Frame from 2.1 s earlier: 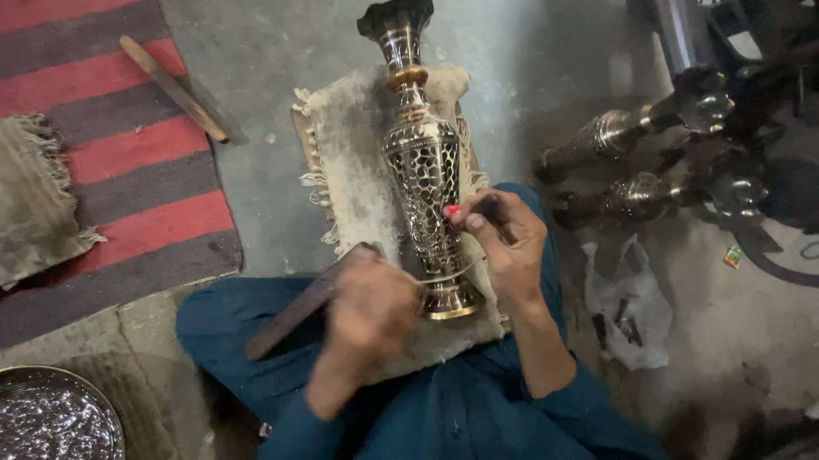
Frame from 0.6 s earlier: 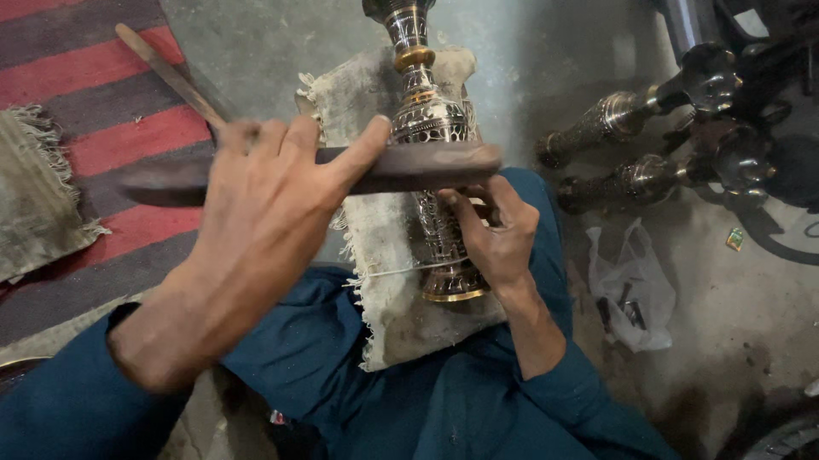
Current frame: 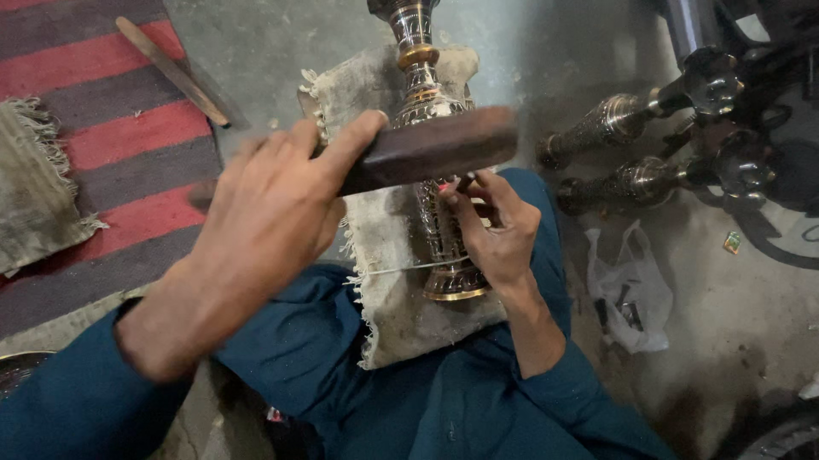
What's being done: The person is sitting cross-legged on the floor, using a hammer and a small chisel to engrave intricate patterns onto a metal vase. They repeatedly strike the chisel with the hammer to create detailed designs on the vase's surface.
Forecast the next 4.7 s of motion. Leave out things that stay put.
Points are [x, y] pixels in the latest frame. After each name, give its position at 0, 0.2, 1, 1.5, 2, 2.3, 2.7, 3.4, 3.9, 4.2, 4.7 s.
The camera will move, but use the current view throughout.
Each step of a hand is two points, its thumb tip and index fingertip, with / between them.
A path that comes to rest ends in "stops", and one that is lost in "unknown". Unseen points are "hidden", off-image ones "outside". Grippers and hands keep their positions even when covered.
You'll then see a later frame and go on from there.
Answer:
dark wooden mallet stick: [352, 161] [352, 163] [351, 146] [371, 144] [330, 127] [311, 157] [342, 183] [352, 155] [357, 155] [319, 159] [351, 145]
small chisel with red band: [458, 185] [459, 186] [463, 183] [479, 176] [464, 179] [479, 178] [456, 168] [453, 169] [453, 172] [447, 175] [453, 171]
left hand: [323, 168]/[370, 116] [327, 160]/[370, 119] [326, 133]/[384, 98] [344, 168]/[389, 91] [348, 121]/[411, 74] [331, 154]/[372, 101] [344, 223]/[329, 138] [325, 172]/[365, 106] [327, 180]/[358, 106] [317, 157]/[355, 99] [330, 164]/[352, 93]
right hand: [453, 190]/[458, 168] [451, 191]/[456, 168] [459, 190]/[460, 168] [475, 180]/[479, 155] [463, 185]/[467, 166] [474, 179]/[472, 162] [457, 176]/[457, 149] [450, 176]/[454, 151] [451, 175]/[452, 149] stops

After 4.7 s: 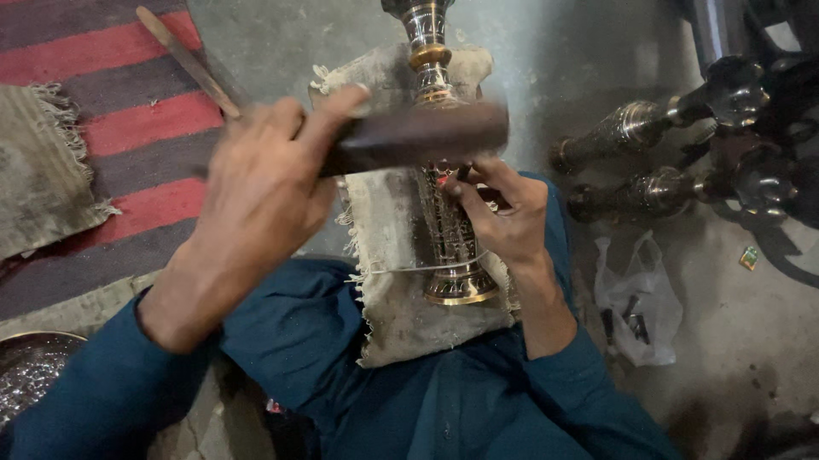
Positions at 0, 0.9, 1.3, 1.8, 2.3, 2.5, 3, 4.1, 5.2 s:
dark wooden mallet stick: [348, 148] [330, 148] [357, 131] [372, 120] [335, 195] [327, 200] [319, 157] [303, 158] [320, 151]
small chisel with red band: [456, 176] [458, 175] [463, 165] [466, 169] [445, 164] [439, 160] [436, 165] [437, 165] [435, 157]
left hand: [329, 165]/[353, 95] [324, 151]/[364, 96] [347, 177]/[356, 91] [343, 153]/[380, 82] [338, 228]/[327, 156] [331, 235]/[314, 163] [320, 204]/[303, 115] [301, 157]/[326, 106] [320, 187]/[314, 103]
right hand: [455, 182]/[456, 149] [461, 177]/[462, 146] [465, 172]/[460, 144] [462, 175]/[464, 148] [452, 174]/[446, 145] [442, 171]/[438, 143] [439, 176]/[439, 146] [441, 173]/[437, 144] [443, 166]/[435, 138]

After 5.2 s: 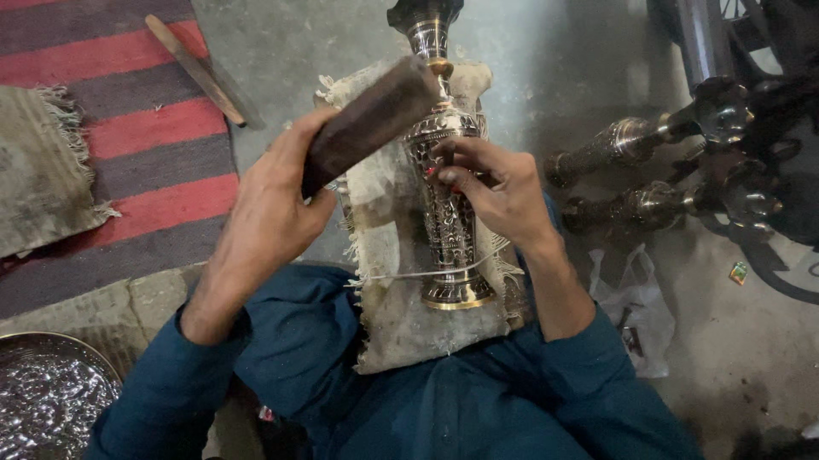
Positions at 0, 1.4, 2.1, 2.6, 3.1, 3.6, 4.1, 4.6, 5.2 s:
dark wooden mallet stick: [330, 153] [350, 164] [357, 154] [356, 155] [368, 141] [364, 147] [369, 140] [355, 154] [342, 267]
small chisel with red band: [439, 164] [457, 170] [463, 164] [461, 167] [462, 163] [465, 165] [462, 164] [459, 169] [518, 160]
left hand: [328, 189]/[327, 107] [347, 203]/[347, 120] [353, 187]/[355, 117] [353, 175]/[376, 108] [356, 171]/[379, 104] [356, 169]/[385, 101] [359, 167]/[384, 97] [348, 164]/[375, 100] [371, 277]/[364, 214]
right hand: [446, 172]/[439, 145] [465, 180]/[455, 159] [466, 174]/[464, 148] [465, 175]/[461, 152] [466, 173]/[462, 149] [468, 174]/[463, 151] [465, 172]/[458, 152] [469, 173]/[461, 155] [521, 163]/[517, 149]

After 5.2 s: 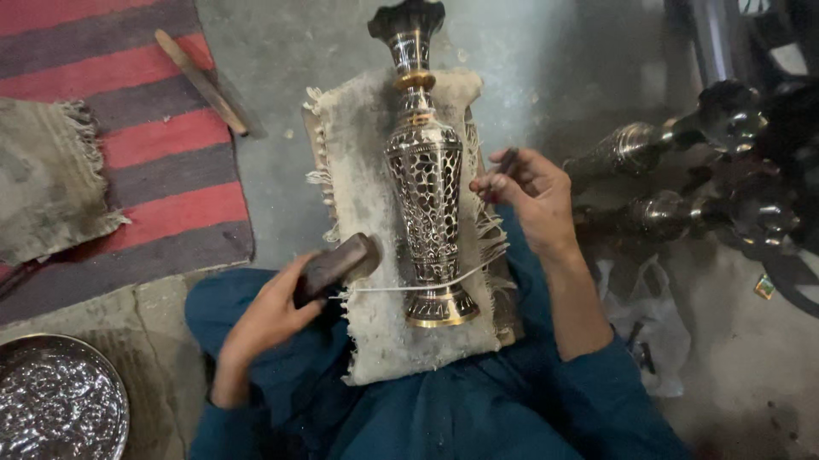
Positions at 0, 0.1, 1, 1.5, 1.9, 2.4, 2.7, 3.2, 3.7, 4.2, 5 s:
dark wooden mallet stick: [307, 284] [313, 287] [315, 286] [320, 285] [323, 264] [328, 244] [312, 244] [311, 244] [311, 232] [292, 237] [290, 248]
small chisel with red band: [494, 172] [496, 178] [408, 181] [417, 189] [419, 196] [419, 194] [416, 190] [419, 191] [417, 191] [413, 194] [412, 186]
left hand: [337, 294]/[331, 230] [348, 286]/[328, 225] [346, 296]/[328, 230] [357, 280]/[321, 238] [338, 277]/[309, 218] [332, 264]/[310, 196] [315, 254]/[304, 195] [317, 249]/[300, 192] [310, 243]/[312, 186] [305, 242]/[292, 183] [299, 269]/[286, 205]
right hand: [497, 176]/[493, 161] [498, 180]/[495, 158] [418, 193]/[397, 166] [424, 205]/[409, 181] [430, 210]/[413, 189] [429, 208]/[413, 182] [428, 207]/[411, 183] [429, 208]/[410, 186] [427, 208]/[410, 189] [425, 204]/[404, 183] [424, 197]/[408, 183]

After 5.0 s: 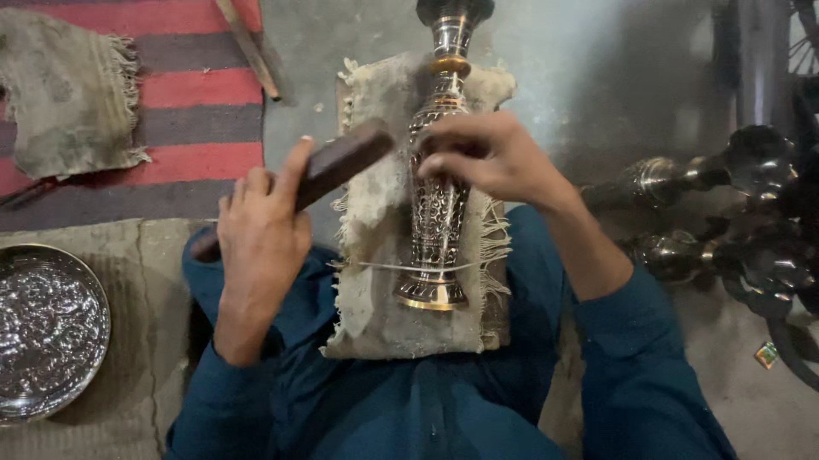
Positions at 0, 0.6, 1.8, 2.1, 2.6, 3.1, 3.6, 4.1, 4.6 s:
dark wooden mallet stick: [294, 189] [312, 220] [352, 181] [353, 178] [344, 174] [340, 164] [338, 178] [328, 188] [320, 190]
small chisel with red band: [424, 153] [449, 164] [448, 172] [447, 168] [447, 171] [446, 169] [440, 159] stops
left hand: [299, 214]/[299, 144] [337, 238]/[312, 192] [334, 189]/[361, 132] [340, 188]/[357, 131] [335, 174]/[358, 124] [336, 169]/[356, 122] [342, 197]/[339, 124] [323, 192]/[332, 148] [313, 193]/[329, 140]
right hand: [433, 166]/[420, 149] [458, 177]/[446, 159] [454, 182]/[446, 168] [456, 181]/[447, 166] [458, 181]/[448, 169] [458, 178]/[447, 169] [446, 168]/[435, 153] [446, 180]/[429, 163] [455, 176]/[441, 166]

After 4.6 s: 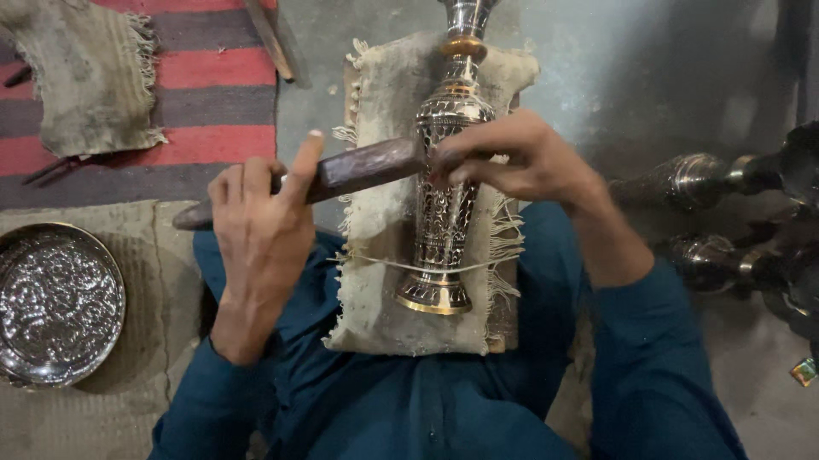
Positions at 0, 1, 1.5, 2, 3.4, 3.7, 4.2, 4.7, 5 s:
dark wooden mallet stick: [305, 185] [297, 246] [295, 250] [290, 231] [282, 202] [307, 185] [277, 195] [305, 180] [295, 193]
small chisel with red band: [436, 161] [474, 145] [398, 153] [391, 151] [397, 152] [404, 152] [401, 152] [399, 150] [394, 144]
left hand: [301, 187]/[313, 131] [455, 315]/[467, 301] [333, 234]/[321, 203] [315, 250]/[298, 215] [309, 206]/[281, 142] [308, 202]/[288, 140] [306, 201]/[277, 138] [304, 203]/[284, 139] [309, 205]/[276, 138]
right hand: [455, 173]/[439, 162] [482, 160]/[473, 140] [407, 174]/[387, 145] [400, 174]/[385, 143] [411, 177]/[387, 150] [415, 176]/[394, 154] [413, 175]/[387, 149] [412, 173]/[384, 149] [409, 161]/[383, 141]

